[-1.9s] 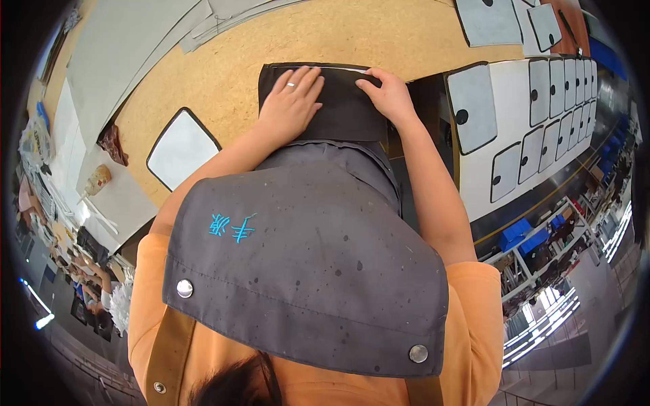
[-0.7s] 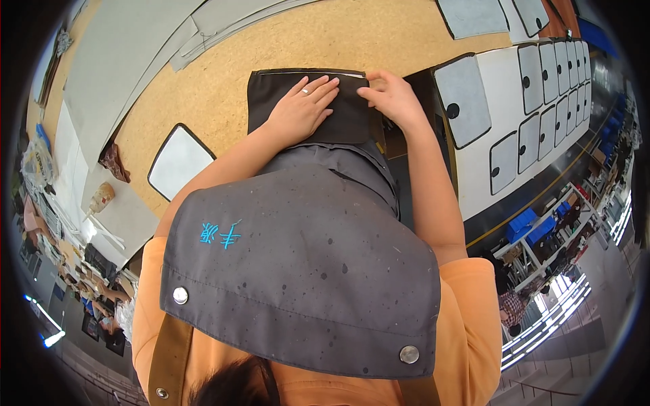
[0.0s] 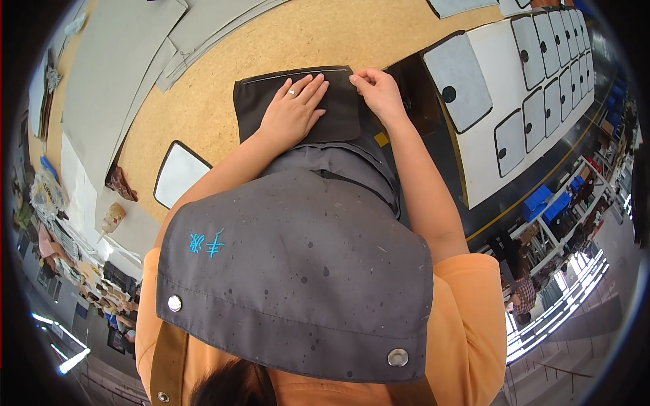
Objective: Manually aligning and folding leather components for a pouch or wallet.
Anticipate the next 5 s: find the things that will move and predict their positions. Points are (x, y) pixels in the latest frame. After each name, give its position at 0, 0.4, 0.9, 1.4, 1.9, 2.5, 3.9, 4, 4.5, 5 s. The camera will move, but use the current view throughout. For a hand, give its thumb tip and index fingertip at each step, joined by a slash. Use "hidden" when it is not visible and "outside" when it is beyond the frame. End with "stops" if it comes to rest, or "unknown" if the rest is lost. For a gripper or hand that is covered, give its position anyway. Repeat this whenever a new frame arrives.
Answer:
black folded leather panel: (298, 106) (298, 106) (298, 104) (297, 105) (297, 104) (299, 106) (293, 101) (288, 96) (270, 86) (253, 42)
left hand: (322, 112)/(326, 83) (330, 109)/(333, 78) (340, 112)/(342, 80) (341, 110)/(342, 81) (336, 106)/(339, 79) (302, 105)/(306, 77) (314, 134)/(311, 113) (323, 138)/(322, 116) (205, 52)/(214, 31) (171, 34)/(175, 17)
right hand: (351, 78)/(352, 81) (350, 78)/(354, 82) (349, 77)/(358, 80) (360, 93)/(353, 76) (371, 87)/(362, 70) (351, 95)/(332, 72) (350, 110)/(357, 129) (344, 102)/(348, 123) (362, 37)/(353, 17) (342, 11)/outside

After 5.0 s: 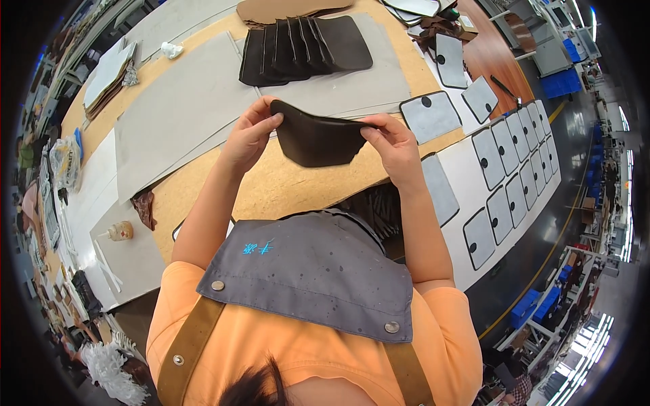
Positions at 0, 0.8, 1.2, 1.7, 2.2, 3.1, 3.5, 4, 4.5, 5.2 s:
black folded leather panel: (319, 138) (328, 146) (325, 146) (331, 148) (332, 152) (334, 181) (335, 187) (332, 171) (326, 163) (334, 160)
left hand: (277, 114)/(281, 105) (286, 126)/(287, 117) (285, 130)/(287, 118) (308, 139)/(311, 125) (316, 137)/(320, 128) (327, 156)/(332, 153) (332, 166)/(339, 162) (342, 172)/(339, 162) (341, 167)/(338, 155) (341, 162)/(333, 148)
right hand: (363, 132)/(360, 123) (361, 141)/(365, 130) (363, 143)/(368, 136) (368, 141)/(370, 132) unknown

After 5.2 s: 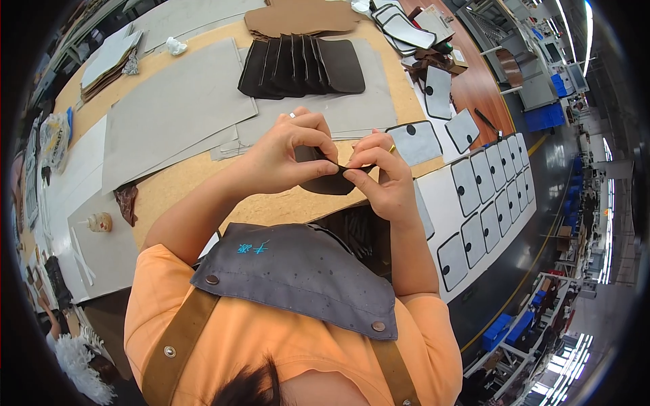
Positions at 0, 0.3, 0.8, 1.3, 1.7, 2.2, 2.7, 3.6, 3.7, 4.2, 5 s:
black folded leather panel: (326, 175) (316, 177) (306, 183) (308, 162) (303, 166) (308, 166) (313, 177) (333, 136) (352, 119) (326, 116) (319, 163)
left hand: (333, 177)/(327, 164) (325, 172)/(320, 159) (335, 169)/(331, 163) (334, 154)/(334, 151) (325, 148)/(321, 147) (324, 164)/(320, 158) (326, 171)/(326, 164) (261, 83)/(280, 77) (259, 113)/(276, 100) (274, 101)/(286, 88) (280, 141)/(295, 132)
right hand: (345, 176)/(353, 169) (344, 172)/(350, 168) (343, 174)/(351, 171) (343, 164)/(348, 163) (347, 170)/(352, 164) (347, 173)/(355, 173) (345, 176)/(351, 164) (411, 143)/(415, 141) (429, 140)/(429, 140) (389, 174)/(391, 166) (351, 152)/(353, 146)

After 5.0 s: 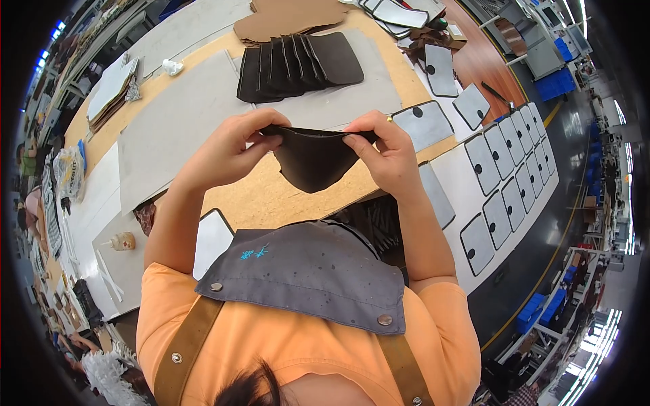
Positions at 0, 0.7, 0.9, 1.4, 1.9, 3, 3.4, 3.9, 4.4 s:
black folded leather panel: (315, 157) (322, 154) (330, 153) (316, 184) (311, 187) (305, 179) (292, 170) (300, 172) (326, 154)
left hand: (273, 141)/(287, 130) (295, 136)/(306, 128) (300, 135)/(307, 128) (308, 155)/(314, 152) (314, 163)/(319, 158) (321, 164)/(318, 154) (315, 148)/(318, 145) (295, 104)/(310, 116) (266, 137)/(291, 145)
right hand: (346, 142)/(348, 136) (355, 148)/(356, 141) (361, 144)/(360, 138) (350, 164)/(350, 153) (342, 175)/(346, 166) (339, 173)/(343, 164) (341, 164)/(345, 158) (355, 146)/(354, 149) (392, 148)/(375, 149)

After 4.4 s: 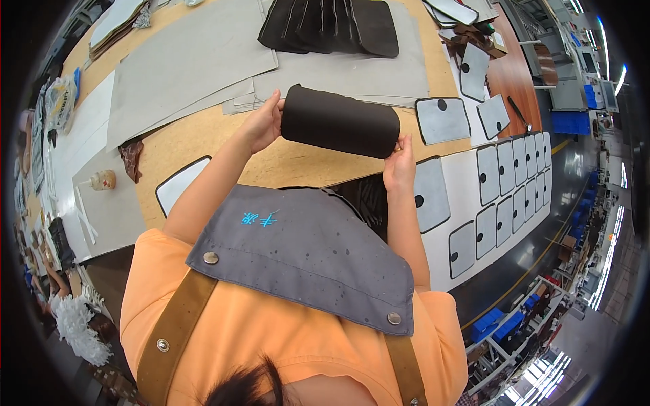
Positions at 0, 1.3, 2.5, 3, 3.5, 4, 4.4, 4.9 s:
black folded leather panel: (340, 122) (343, 126) (347, 118) (351, 112) (388, 129) (400, 125) (401, 138) (398, 140)
left hand: (279, 90)/(304, 104) (296, 107)/(312, 113) (305, 152)/(307, 157) (334, 143)/(331, 155) (377, 112)/(382, 94) (401, 126)/(403, 116) (412, 133)/(410, 124) (418, 131)/(411, 121)
right hand: (410, 133)/(391, 129) (400, 141)/(387, 134) (369, 164)/(366, 153) (363, 159)/(363, 146) (412, 125)/(413, 119) (418, 129)/(422, 122) (426, 138)/(433, 130) (419, 134)/(426, 128)

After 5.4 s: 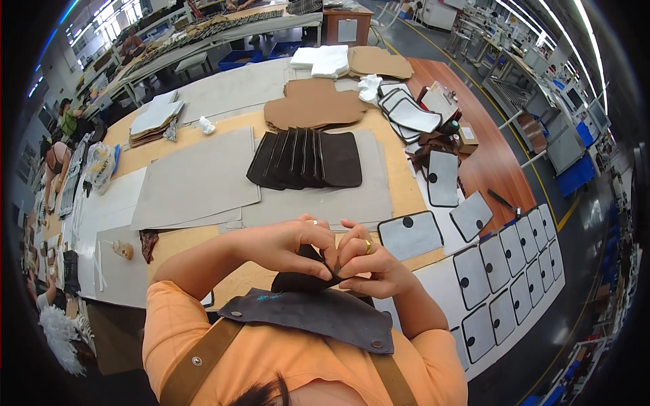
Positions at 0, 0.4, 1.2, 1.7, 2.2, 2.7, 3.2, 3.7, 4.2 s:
black folded leather panel: (307, 276) (305, 275) (307, 249) (343, 193) (322, 212) (324, 243) (327, 263) (341, 230) (340, 242)
left hand: (325, 285)/(326, 278) (326, 280)/(328, 276) (324, 228)/(325, 230) (266, 185)/(287, 180) (290, 207)/(301, 201) (316, 232)/(319, 226) (326, 244)/(323, 243) (333, 284)/(338, 278) (316, 254)/(315, 233)
right hand: (340, 296)/(346, 289) (333, 285)/(340, 281) (334, 248)/(340, 245) (409, 201)/(402, 201) (374, 224)/(382, 206) (342, 236)/(343, 230) (336, 247)/(338, 244) (364, 230)/(350, 235) (344, 271)/(345, 273)

